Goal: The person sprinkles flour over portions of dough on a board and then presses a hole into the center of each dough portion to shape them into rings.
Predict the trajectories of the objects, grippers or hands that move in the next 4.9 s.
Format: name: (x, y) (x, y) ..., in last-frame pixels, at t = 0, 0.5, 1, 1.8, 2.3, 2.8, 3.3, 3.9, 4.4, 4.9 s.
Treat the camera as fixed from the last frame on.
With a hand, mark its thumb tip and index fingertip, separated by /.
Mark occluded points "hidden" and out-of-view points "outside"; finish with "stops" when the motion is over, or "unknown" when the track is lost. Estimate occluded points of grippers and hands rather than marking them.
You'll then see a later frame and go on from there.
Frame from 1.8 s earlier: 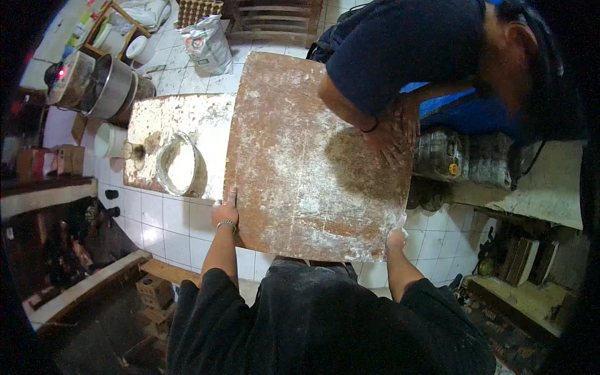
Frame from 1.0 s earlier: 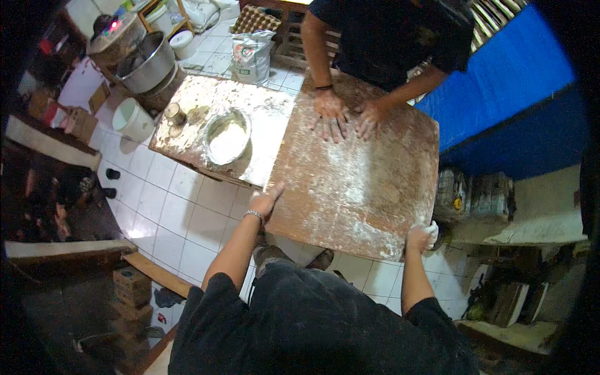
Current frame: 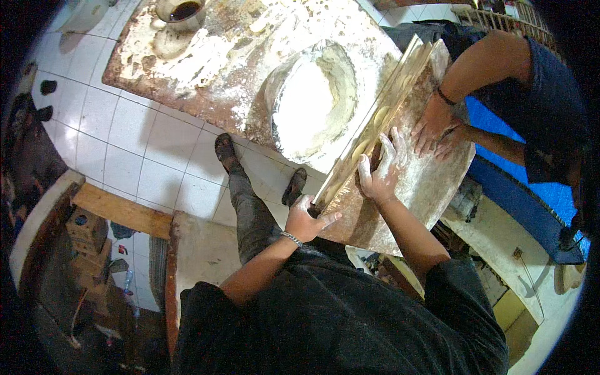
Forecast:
large floury brown wooden board: (398, 159) (411, 154) (422, 166) (428, 150) (431, 158) (520, 170) hidden hidden hidden hidden
pale dough portion: hidden hidden hidden hidden hidden (389, 229) (379, 216) (390, 226) stops
left hand: (336, 217)/(315, 201) (332, 211)/(312, 205) (334, 200)/(307, 173) (351, 192)/(344, 176) (364, 221)/(373, 202) (306, 223)/(308, 202) (357, 226)/(363, 212) (363, 220)/(376, 203) (338, 211)/(352, 194) (344, 214)/(356, 195)
right hand: (363, 157)/(381, 136) (360, 151)/(381, 131) (420, 197)/(440, 191) (427, 212)/(424, 208) (418, 228)/(419, 230) (377, 225)/(380, 221) (378, 217)/(382, 209) (366, 221)/(383, 211) (356, 214)/(366, 207) (353, 213)/(372, 204)

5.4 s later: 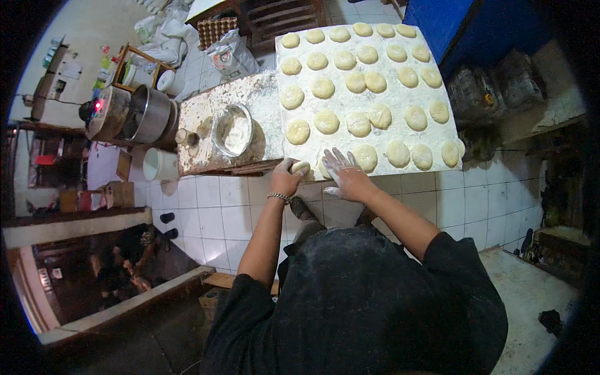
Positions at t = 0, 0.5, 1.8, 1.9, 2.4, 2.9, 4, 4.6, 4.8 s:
pale dough portion: (300, 170) (302, 173) (310, 165) (316, 161) (290, 177) (316, 176) (313, 173) (333, 179) (339, 183)
left hand: (303, 170)/(295, 166) (291, 175)/(294, 173) (294, 146)/(304, 150) (312, 158)/(304, 149) (279, 170)/(289, 169) (307, 164)/(313, 158) (281, 158)/(314, 167) (320, 171)/(314, 156) (314, 171)/(317, 162)
right hand: (327, 188)/(325, 159) (297, 178)/(304, 169) (309, 162)/(307, 162) (312, 151)/(307, 152) (279, 145)/(281, 171) (305, 145)/(313, 175) (313, 143)/(317, 169) (326, 150)/(328, 166) (328, 159)/(336, 174)

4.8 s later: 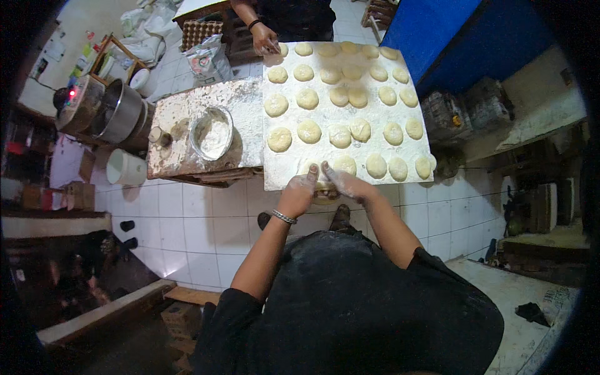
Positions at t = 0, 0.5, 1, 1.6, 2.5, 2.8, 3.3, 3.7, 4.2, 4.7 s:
pale dough portion: (323, 190) (317, 179) (287, 179) (286, 176) stops
pale dough portion: (345, 166) (329, 172) (314, 178) (329, 173) (312, 178) (302, 166) (315, 148) (337, 164) (334, 132) (316, 145)
left hand: (302, 177)/(303, 168) (316, 186)/(316, 182) (281, 182)/(275, 181) (288, 183)/(277, 171) (306, 182)/(301, 174) (291, 166)/(290, 159) (301, 131)/(305, 141) (332, 159)/(330, 154) (323, 133)/(324, 127) (308, 128)/(312, 142)
right hand: (320, 165)/(322, 181) (326, 176)/(320, 174) (302, 168)/(307, 161) (325, 177)/(332, 165) (311, 184)/(308, 174) (298, 175)/(306, 169) (314, 149)/(308, 141) (322, 143)/(334, 167) (330, 105)/(321, 124) (315, 111)/(310, 141)

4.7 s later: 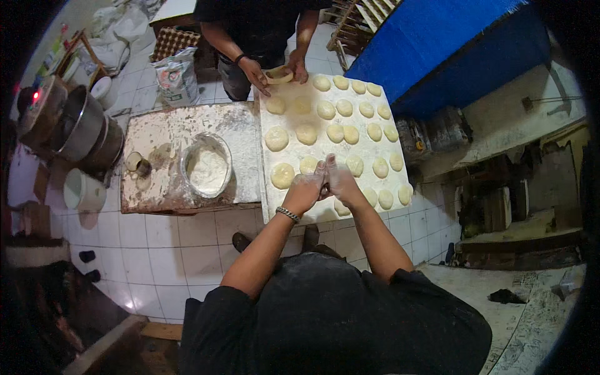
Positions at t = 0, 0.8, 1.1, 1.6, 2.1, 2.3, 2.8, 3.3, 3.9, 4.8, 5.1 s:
pale dough portion: (285, 209) (285, 209) (285, 209) (285, 209) (289, 212) (296, 204) (320, 212) (297, 206) (284, 210) stops
pale dough portion: (324, 186) (360, 201) (348, 219) (322, 203) (314, 205) stops
pale dough portion: (343, 206) (343, 206) (343, 206) (343, 206) (343, 206) (343, 206) (343, 206) (343, 206) (344, 207) (349, 199) (334, 197)
left hand: (321, 170)/(317, 182) (346, 188)/(354, 204) (347, 217)/(347, 216) (323, 212)/(319, 211) (283, 210)/(278, 200) (291, 209)/(287, 202) (310, 220)/(308, 218) (286, 206)/(287, 207) (285, 225)/(280, 214) (346, 205)/(337, 200) (313, 175)/(334, 190)
right hand: (331, 155)/(316, 180) (364, 190)/(356, 205) (356, 226)/(348, 220) (326, 203)/(324, 196) (318, 200)/(323, 188) (309, 210)/(311, 188) (329, 216)/(320, 214) (304, 199)/(302, 196) (345, 210)/(347, 199) (349, 201)/(345, 192) (337, 202)/(336, 194)

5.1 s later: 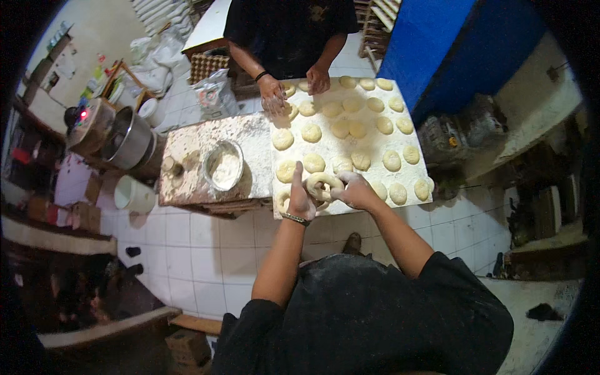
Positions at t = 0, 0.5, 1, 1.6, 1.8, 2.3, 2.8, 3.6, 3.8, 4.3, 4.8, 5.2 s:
pale dough portion: (323, 187) (340, 202) (383, 213) (404, 211) (400, 212) (358, 207) (350, 197) stops
pale dough portion: (378, 191) (378, 191) (378, 191) (378, 191) (378, 191) (377, 194) (376, 196) (397, 196) (393, 192) (372, 191) (407, 212) (421, 231)
left hand: (300, 166)/(325, 180) (323, 183)/(335, 197) (379, 197)/(376, 214) (398, 198)/(392, 209) (392, 201)/(397, 209) (356, 208)/(354, 208) (348, 215)/(343, 204) (392, 200)/(385, 195) (390, 195)/(383, 189) (352, 174)/(370, 186) (395, 199)/(398, 208) (413, 218)/(414, 232)
right hand: (331, 193)/(334, 186) (343, 189)/(338, 194) (392, 190)/(378, 204) (405, 197)/(394, 212) (398, 188)/(391, 209) (364, 200)/(365, 195) (378, 197)/(379, 188) (402, 204)/(394, 197) (395, 194)/(391, 187) (373, 193)/(372, 184) (412, 206)/(402, 203) (421, 215)/(412, 228)

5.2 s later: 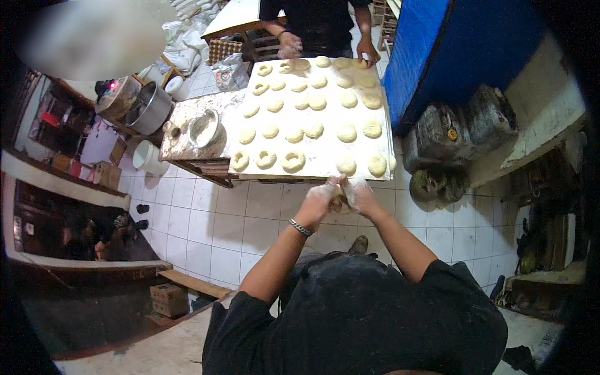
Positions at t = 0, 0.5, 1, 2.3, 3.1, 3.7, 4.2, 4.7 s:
pale dough portion: (343, 195) (309, 194) (328, 183) (325, 165) (320, 157) stops
pale dough portion: (346, 165) (346, 165) (346, 165) (345, 167) (361, 157) (338, 158) (351, 168) (386, 163)
left hand: (331, 178)/(340, 197) (288, 174)/(304, 193) (303, 159)/(331, 178) (320, 163)/(317, 152) (358, 154)/(350, 150) (320, 142)/(330, 155) (333, 151)/(343, 162) (371, 155)/(367, 174)
right hand: (338, 175)/(340, 194) (307, 176)/(315, 194) (333, 156)/(330, 179) (347, 172)/(348, 162) (361, 165)/(354, 160) (337, 165)/(334, 153) (342, 152)/(346, 172) (380, 149)/(381, 171)

